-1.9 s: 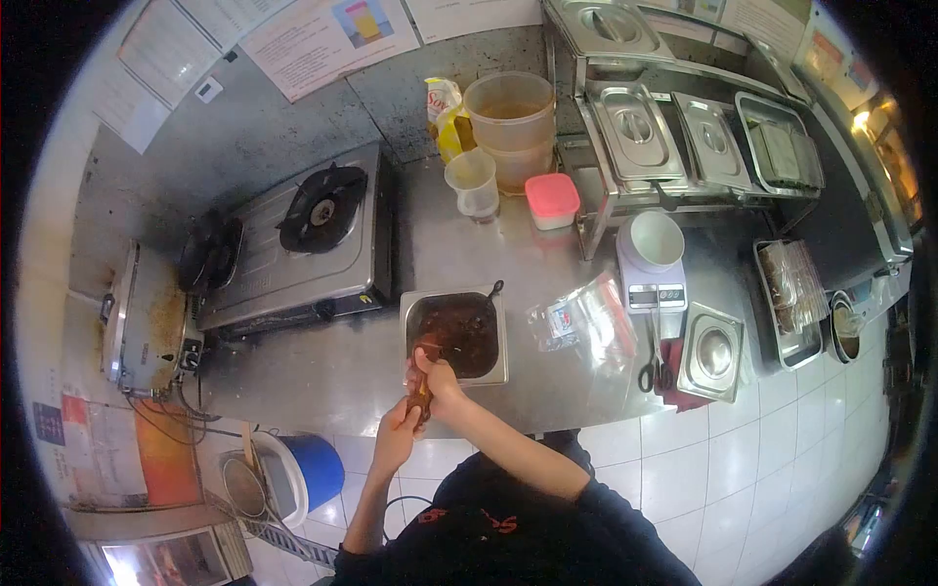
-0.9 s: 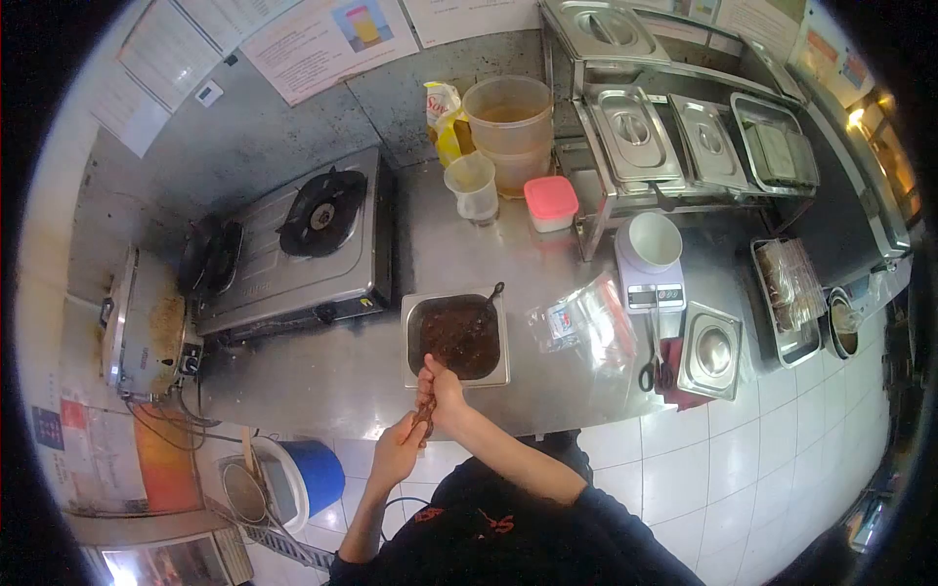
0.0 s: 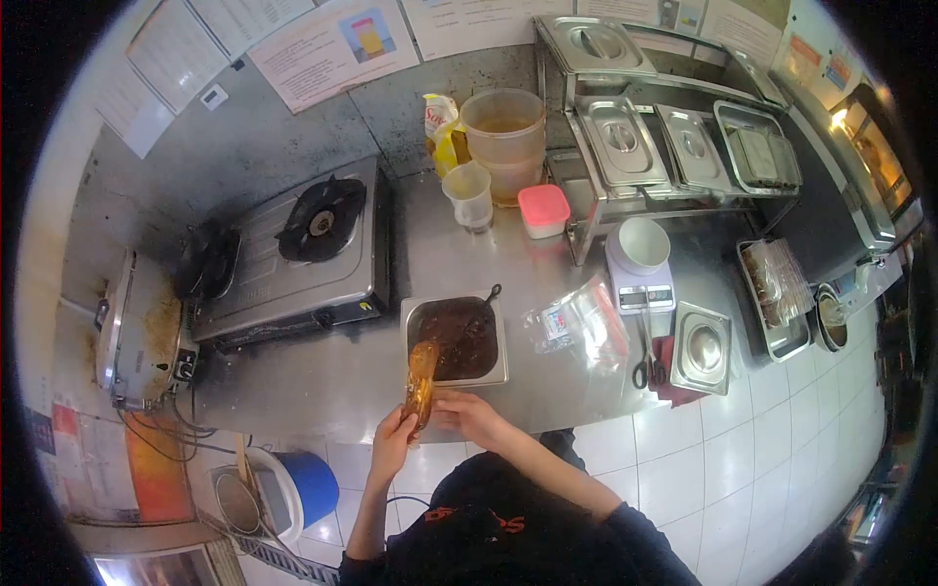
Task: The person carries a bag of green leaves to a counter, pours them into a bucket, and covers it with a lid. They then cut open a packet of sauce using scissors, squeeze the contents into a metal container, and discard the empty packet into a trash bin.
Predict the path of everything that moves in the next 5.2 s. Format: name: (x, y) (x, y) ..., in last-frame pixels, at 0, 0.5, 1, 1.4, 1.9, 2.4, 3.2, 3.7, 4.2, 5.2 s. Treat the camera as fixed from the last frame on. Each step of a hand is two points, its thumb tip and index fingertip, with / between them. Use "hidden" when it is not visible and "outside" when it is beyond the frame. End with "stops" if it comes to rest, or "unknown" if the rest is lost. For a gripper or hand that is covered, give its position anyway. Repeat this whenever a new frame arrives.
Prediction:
clear plastic sauce packet: (419, 387) (478, 358) (599, 386) (690, 471) (722, 577) outside hidden hidden hidden hidden
left hand: (415, 412)/(422, 410) (458, 399)/(467, 382) (579, 432)/(611, 419) (694, 527)/(707, 524) outside outside unknown
right hand: (440, 396)/(424, 392) (489, 405)/(476, 397) (608, 459)/(635, 412) (668, 552)/(720, 529) outside unknown

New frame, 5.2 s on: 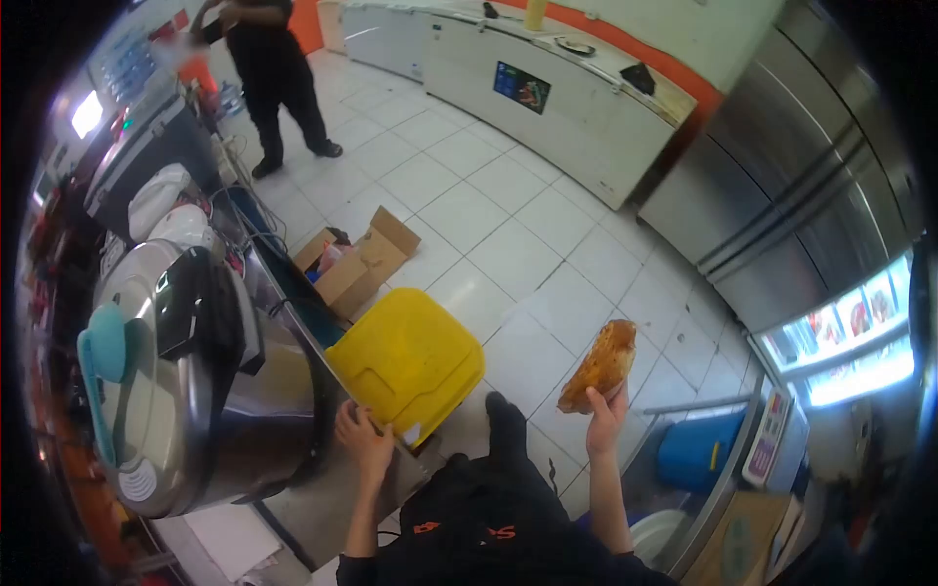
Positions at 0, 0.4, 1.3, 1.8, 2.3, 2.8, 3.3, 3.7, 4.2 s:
clear plastic sauce packet: (601, 366) (576, 253) (547, 275) (525, 274) (441, 330) (431, 337) hidden hidden hidden
white paper sheet: (533, 314) (533, 314) (533, 314) (533, 314) (533, 314) (533, 314) (530, 306) (518, 297) (428, 315)
left hand: (388, 423)/(371, 408) (378, 409)/(354, 390) (380, 401)/(355, 383) (377, 403)/(353, 385) (379, 400)/(350, 385) (376, 407)/(352, 392) (386, 377)/(362, 366) (390, 387)/(364, 376) (371, 407)/(341, 401)
right hand: (591, 385)/(609, 356) (575, 250)/(580, 227) (545, 254)/(544, 243) (520, 256)/(518, 244) (453, 309)/(455, 294) (515, 311)/(514, 307) (511, 309)/(510, 296) (506, 310)/(510, 305) (435, 327)/(418, 313)

